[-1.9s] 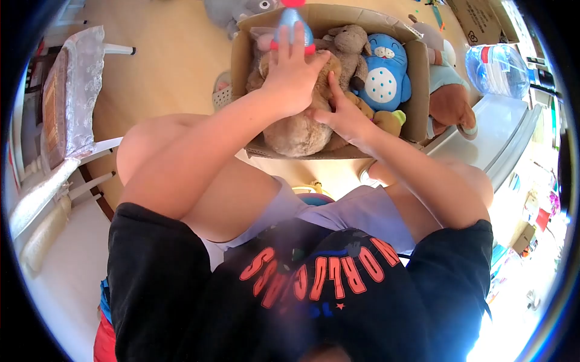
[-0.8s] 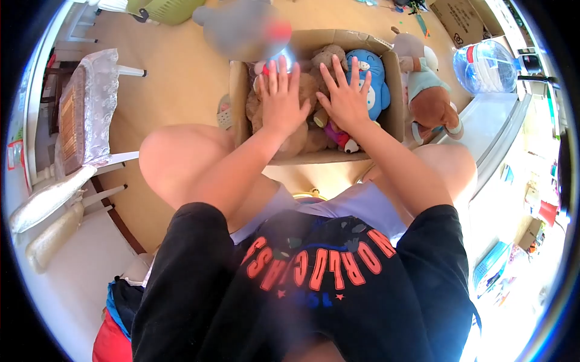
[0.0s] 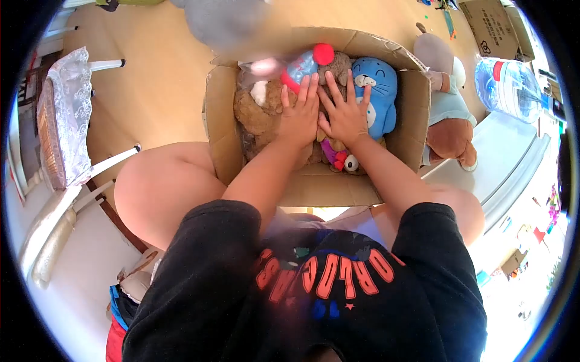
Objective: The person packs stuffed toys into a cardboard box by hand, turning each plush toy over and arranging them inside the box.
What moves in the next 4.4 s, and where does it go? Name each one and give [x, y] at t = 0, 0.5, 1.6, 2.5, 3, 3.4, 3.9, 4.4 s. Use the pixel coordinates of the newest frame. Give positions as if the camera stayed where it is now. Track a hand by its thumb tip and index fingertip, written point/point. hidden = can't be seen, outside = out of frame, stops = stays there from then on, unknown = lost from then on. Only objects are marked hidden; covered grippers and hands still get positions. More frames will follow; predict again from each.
large plush donkey in light blue Little BuBu shirt: [448, 109] [448, 109] [293, 91] [338, 103] [324, 117] [295, 110] [303, 118] [341, 123]
brown teddy bear with blue party hat: [276, 113] [282, 120] [256, 276] stops
left hand: [315, 113]/[313, 87] [319, 121]/[315, 88] [268, 104]/[259, 60] [294, 139]/[271, 135] [304, 161]/[284, 155] [215, 120]/[195, 90] [252, 171]/[219, 86] [260, 188]/[302, 143]
right hand: [322, 115]/[317, 88] [372, 131]/[370, 116] [296, 251]/[278, 233] [478, 202]/[488, 159] [302, 320]/[299, 317] [321, 284]/[309, 281] [351, 255]/[391, 156] [379, 286]/[371, 173]

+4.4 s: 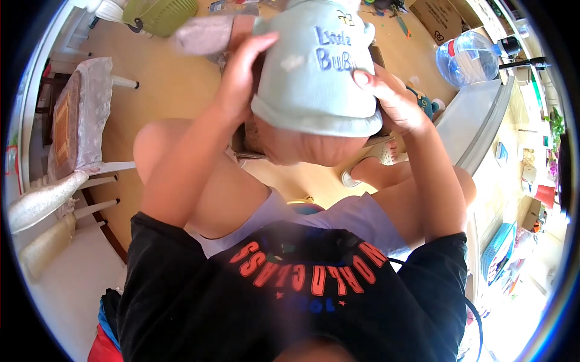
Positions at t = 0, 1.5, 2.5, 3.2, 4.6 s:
large plush donkey in light blue Little BuBu shirt: [317, 71] [332, 42] [339, 37] [324, 35] [332, 48]
left hand: [270, 36]/[289, 36] [326, 49]/[346, 63] [278, 37]/[313, 45] [287, 39]/[295, 37] [312, 49]/[319, 58]
right hand: [354, 73]/[333, 57] [373, 61]/[349, 67] [384, 71]/[361, 66] [378, 77]/[356, 43] [362, 62]/[352, 81]

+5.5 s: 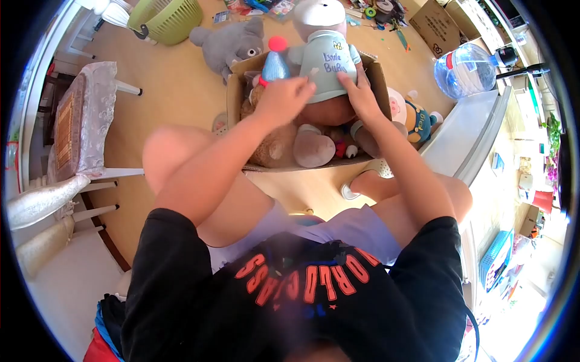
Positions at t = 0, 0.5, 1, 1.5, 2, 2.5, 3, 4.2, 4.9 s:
large plush donkey in light blue Little BuBu shirt: [328, 74] [314, 63] [313, 87] [321, 90] [334, 96] [360, 102] [380, 108] [307, 83] [340, 118]
left hand: [315, 90]/[303, 89] [274, 26]/[291, 35] [310, 66]/[297, 44] [309, 74]/[296, 32] [306, 58]/[301, 27] [331, 63]/[319, 38] [343, 97]/[307, 48] [263, 56]/[270, 42] [320, 178]/[322, 164]
right hand: [338, 74]/[354, 57] [323, 77]/[345, 54] [361, 76]/[365, 61] [438, 55]/[421, 37] [412, 70]/[412, 33] [483, 91]/[451, 33] [460, 65]/[452, 52] [314, 125]/[341, 74] [359, 156]/[353, 104]

